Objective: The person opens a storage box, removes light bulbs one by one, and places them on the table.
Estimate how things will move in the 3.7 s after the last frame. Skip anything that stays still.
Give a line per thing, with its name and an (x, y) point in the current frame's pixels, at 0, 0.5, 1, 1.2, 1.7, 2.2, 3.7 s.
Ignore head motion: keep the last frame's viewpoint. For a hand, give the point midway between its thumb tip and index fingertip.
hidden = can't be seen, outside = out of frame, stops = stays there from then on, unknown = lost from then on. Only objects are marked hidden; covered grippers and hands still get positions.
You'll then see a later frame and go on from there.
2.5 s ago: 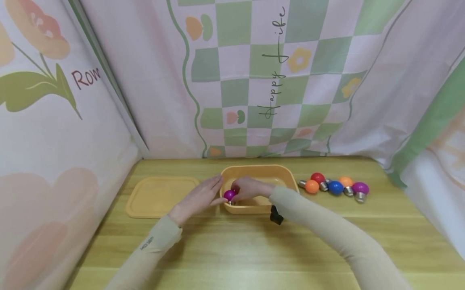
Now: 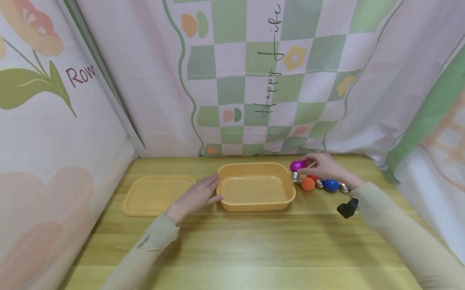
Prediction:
purple light bulb: (296, 168) (320, 171) (346, 176) (354, 179) (368, 188) hidden hidden
right hand: (308, 168) (332, 170) (356, 175) (366, 178) (380, 187) unknown

